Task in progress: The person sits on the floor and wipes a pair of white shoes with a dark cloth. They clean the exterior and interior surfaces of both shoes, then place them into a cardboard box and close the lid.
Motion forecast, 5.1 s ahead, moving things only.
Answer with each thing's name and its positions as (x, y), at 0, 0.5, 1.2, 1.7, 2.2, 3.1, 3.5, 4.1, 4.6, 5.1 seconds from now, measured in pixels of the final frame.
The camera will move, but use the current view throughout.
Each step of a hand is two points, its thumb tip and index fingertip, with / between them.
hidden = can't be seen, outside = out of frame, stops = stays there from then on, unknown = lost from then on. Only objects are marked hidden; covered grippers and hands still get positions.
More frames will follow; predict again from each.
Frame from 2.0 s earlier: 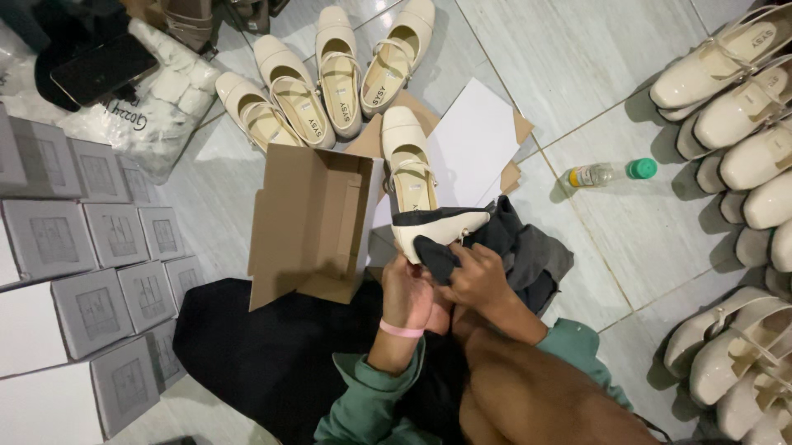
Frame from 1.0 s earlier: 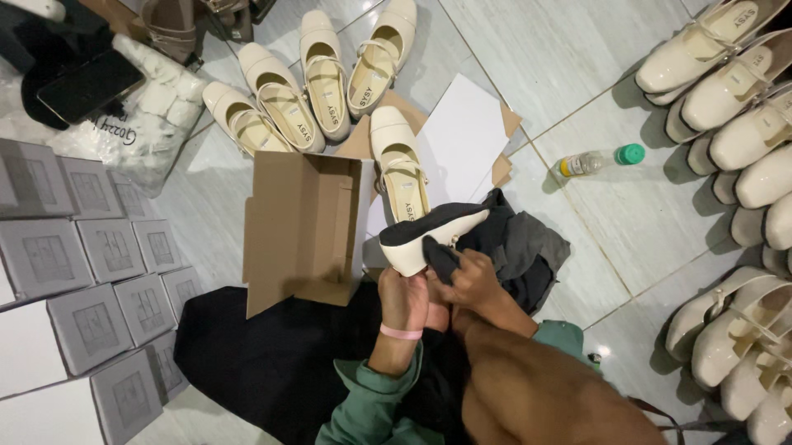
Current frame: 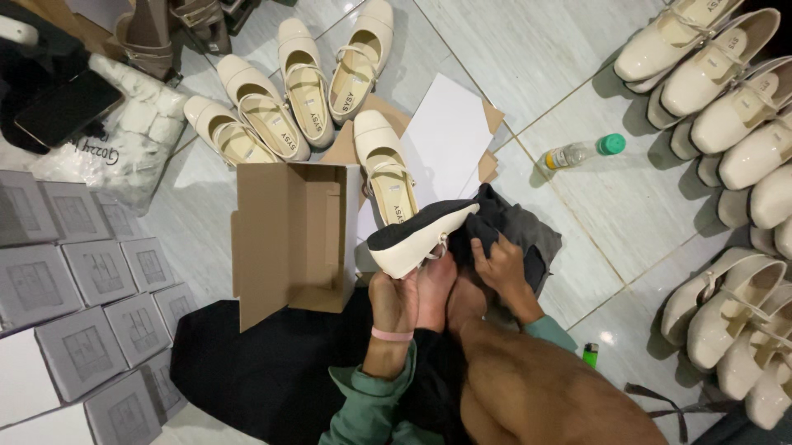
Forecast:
cream Mary Jane shoe: (421, 237) (424, 235) (450, 225) (443, 214) (437, 221) (449, 228) (449, 228) (449, 228) (446, 227) (420, 223)
dark cloth: (510, 237) (513, 237) (503, 243) (497, 244) (491, 234) (497, 251) (499, 250) (493, 241) stops
left hand: (390, 255)/(399, 236) (402, 252)/(412, 233) (436, 237)/(444, 220) (404, 257)/(449, 222) (396, 263)/(442, 238) (407, 269)/(409, 247) (395, 265)/(402, 248) (386, 263)/(398, 240) (439, 249)/(417, 218) (451, 266)/(413, 207)
right hand: (475, 238)/(480, 233) (472, 232)/(482, 242) (515, 262)/(520, 243) (466, 297)/(489, 285) (471, 269)/(459, 269) (499, 208)/(514, 195) (495, 218)/(514, 207) (479, 234)/(491, 213) (468, 251)/(479, 220) (460, 313)/(500, 253)

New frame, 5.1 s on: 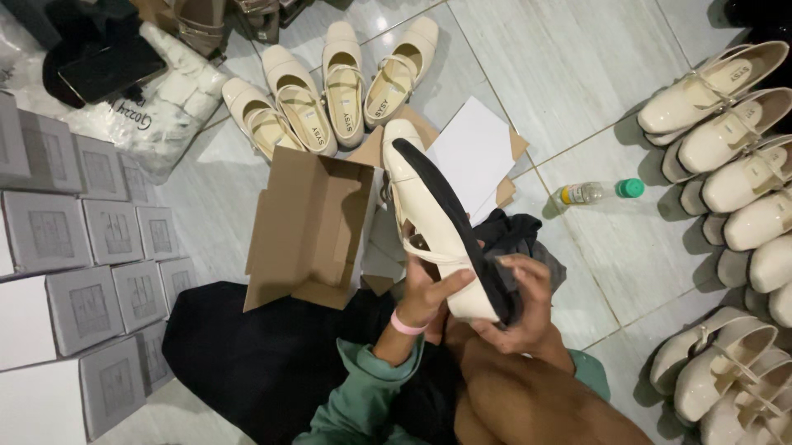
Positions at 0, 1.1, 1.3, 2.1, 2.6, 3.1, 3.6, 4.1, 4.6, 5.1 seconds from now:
cream Mary Jane shoe: (445, 229) (438, 235) (439, 236) (435, 247) (478, 220) (470, 220) (517, 201) (537, 200) (511, 167) (532, 165)
cream Mary Jane shoe: (398, 133) (398, 133) (398, 133) (398, 133) (398, 133) (398, 133) (398, 133) (404, 183) (438, 274) (411, 218)
left hand: (469, 274)/(438, 214) (475, 302)/(423, 216) (480, 306)/(417, 220) (485, 321)/(403, 236) (450, 233)/(426, 188) (446, 232)/(419, 188) (427, 233)/(416, 213) (458, 236)/(426, 205) (356, 213)/(390, 201) (445, 295)/(440, 271)
right hand: (472, 321)/(520, 266) (452, 324)/(500, 279) (453, 322)/(501, 273) (463, 341)/(509, 277) (537, 260)/(475, 245) (538, 250)/(465, 244) (581, 250)/(534, 225) (586, 252)/(554, 223) (560, 224)/(551, 177) (567, 224)/(548, 190)

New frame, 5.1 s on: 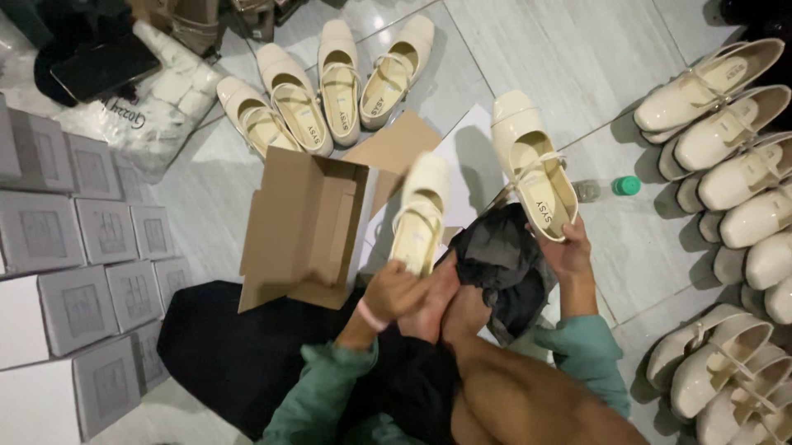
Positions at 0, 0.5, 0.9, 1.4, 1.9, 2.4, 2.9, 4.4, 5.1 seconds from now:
cream Mary Jane shoe: (533, 166) (513, 190) (518, 198) (393, 279) (463, 239) (486, 273) (426, 206) (415, 215) (428, 281)
cream Mary Jane shoe: (420, 216) (411, 217) (421, 224) (390, 200) (390, 200) (390, 200) (390, 200) (432, 214) hidden
left hand: (442, 293)/(438, 269) (443, 271)/(431, 240) (467, 267)/(458, 234) (369, 297)/(394, 267) (400, 290)/(353, 240) (445, 293)/(397, 223) (452, 270)/(448, 238) (414, 260)/(387, 221) (378, 297)/(355, 238)
right hand: (566, 226)/(549, 191) (539, 246)/(523, 221) (543, 264)/(517, 228) (468, 320)/(428, 263) (517, 288)/(526, 199) (588, 247)/(515, 221) (457, 248)/(452, 217) (442, 252)/(467, 199) (482, 293)/(501, 239)

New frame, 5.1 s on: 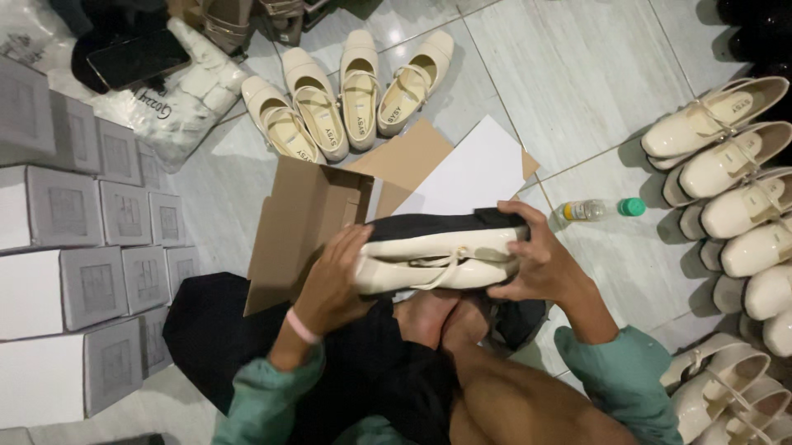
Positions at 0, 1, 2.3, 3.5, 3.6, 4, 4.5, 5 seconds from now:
cream Mary Jane shoe: (433, 274) (333, 263) (415, 223) (418, 213) (426, 219) (414, 204) (412, 210) (412, 210)
cream Mary Jane shoe: (443, 235) (274, 280) (415, 209) (424, 190) (429, 196) (419, 179) (421, 186) (421, 186)
cardboard shoe box: (312, 226) (312, 226) (432, 207) (432, 195) (441, 200) (426, 184) (426, 189) (426, 191)
left hand: (384, 290)/(366, 228) (346, 293)/(283, 264) (384, 223)/(342, 172) (381, 219)/(375, 169) (378, 219)/(364, 171) (363, 206)/(360, 171) (377, 225)/(363, 175) (382, 222)/(359, 178)
right hand: (485, 292)/(506, 236) (364, 202)/(317, 168) (507, 206)/(512, 181) (482, 229)/(489, 182) (503, 226)/(502, 191) (489, 216)/(485, 180) (470, 221)/(490, 174) (438, 199)/(449, 173)

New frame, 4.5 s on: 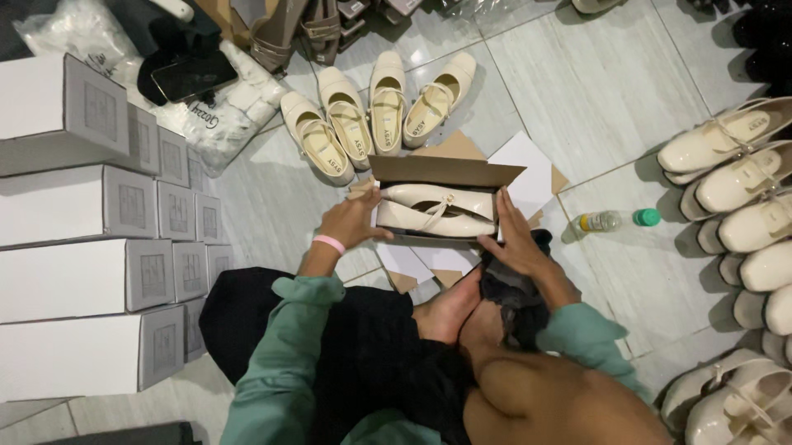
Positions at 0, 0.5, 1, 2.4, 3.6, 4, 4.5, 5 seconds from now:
cardboard shoe box: (438, 206) (438, 209) (431, 212) (454, 207) (452, 214) (445, 219) stops
left hand: (390, 239)/(377, 191) (394, 236)/(373, 193) (388, 235)/(366, 195) (420, 232)/(435, 227) (423, 240)/(432, 228) (405, 244)/(420, 232) stops
right hand: (481, 238)/(501, 193) (451, 216)/(462, 191) (410, 193)/(399, 153) (493, 244)/(474, 231) (482, 250)/(470, 234) (487, 255)/(467, 242) (489, 254)/(495, 230) (496, 258)/(498, 239)

